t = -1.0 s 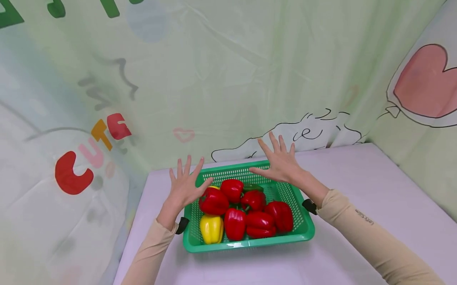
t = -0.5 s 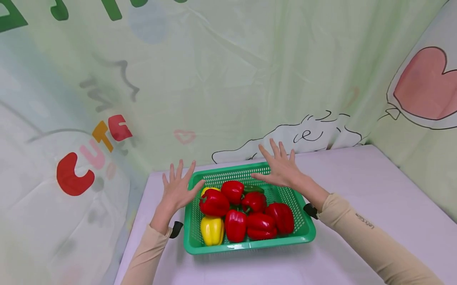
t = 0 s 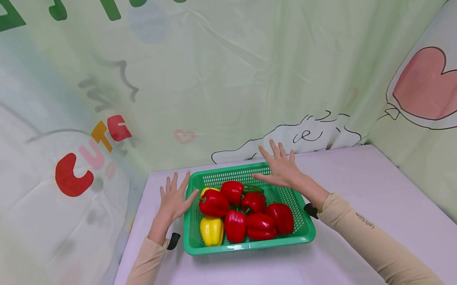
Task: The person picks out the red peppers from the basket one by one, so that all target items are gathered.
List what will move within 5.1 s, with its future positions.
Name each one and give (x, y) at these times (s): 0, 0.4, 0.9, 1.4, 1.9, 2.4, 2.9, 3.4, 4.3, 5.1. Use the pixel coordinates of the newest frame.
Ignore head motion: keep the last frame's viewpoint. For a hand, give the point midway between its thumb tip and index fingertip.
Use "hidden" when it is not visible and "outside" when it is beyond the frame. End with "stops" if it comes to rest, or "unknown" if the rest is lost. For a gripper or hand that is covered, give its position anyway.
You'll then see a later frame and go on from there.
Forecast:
red bell pepper: (214, 203) (214, 203) (214, 203) (214, 203) (212, 203) (211, 204) (210, 203) (211, 202) (217, 198) (221, 192)
left hand: (204, 182) (202, 187) (205, 189) stops

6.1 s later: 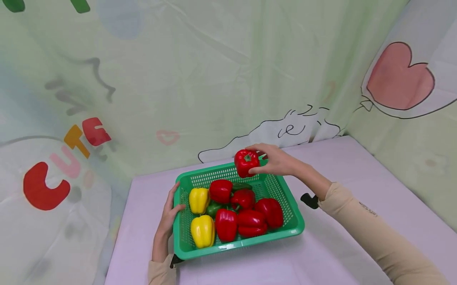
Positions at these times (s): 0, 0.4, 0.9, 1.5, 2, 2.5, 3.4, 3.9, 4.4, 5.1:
red bell pepper: (247, 162) (267, 152) (290, 150) (302, 166) (308, 169) stops
right hand: (257, 161) (279, 151) (303, 149) (314, 163) (319, 165) (317, 162) (283, 167) (249, 175) (238, 188) (236, 189)

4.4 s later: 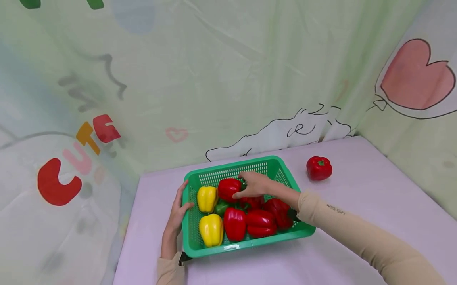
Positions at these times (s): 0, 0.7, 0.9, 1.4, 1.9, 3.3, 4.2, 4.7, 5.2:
red bell pepper: (230, 190) (229, 189) (230, 185) (240, 179) (251, 172) (323, 180) (329, 190) stops
right hand: (246, 187) (244, 189) (245, 186) (250, 179) (260, 169) (332, 178) (337, 191) (339, 189) (340, 188)

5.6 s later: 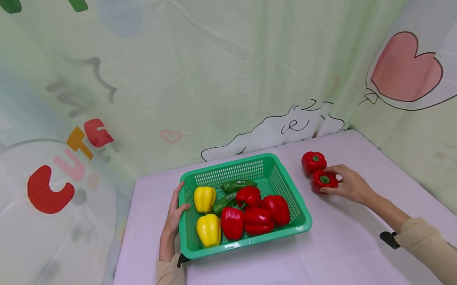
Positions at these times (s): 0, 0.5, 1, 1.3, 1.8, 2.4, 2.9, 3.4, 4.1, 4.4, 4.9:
red bell pepper: (248, 196) (248, 196) (248, 196) (248, 196) (248, 196) (246, 196) (247, 195) (249, 196) (248, 196) (246, 192) (247, 167)
right hand: (334, 181) (334, 180) (320, 167) (294, 168) (260, 186) (253, 197) (254, 197) (255, 194) (255, 193) (254, 191) (258, 167)

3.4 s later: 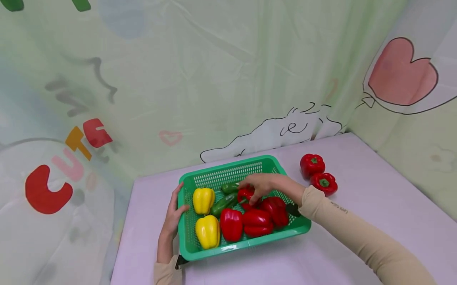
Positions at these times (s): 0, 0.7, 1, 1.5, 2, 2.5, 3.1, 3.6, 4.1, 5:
red bell pepper: (248, 197) (247, 197) (246, 193) (247, 169) (274, 144) (296, 133) (307, 140) (305, 149) stops
right hand: (254, 195) (254, 194) (253, 192) (258, 168) (289, 141) (310, 130) (322, 135) (321, 145) (322, 150) (323, 148)

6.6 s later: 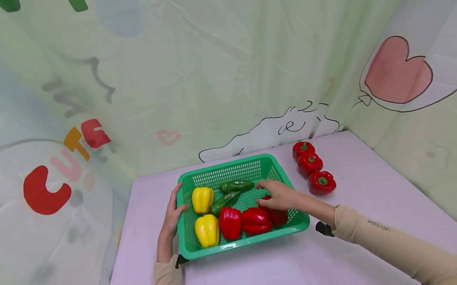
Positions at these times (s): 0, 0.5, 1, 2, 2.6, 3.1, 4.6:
red bell pepper: (276, 212) (275, 211) (274, 210) (266, 198) (265, 191) (278, 178) (327, 143)
right hand: (267, 196) (271, 200) (270, 201) (269, 193) (271, 186) (287, 174) (336, 136)

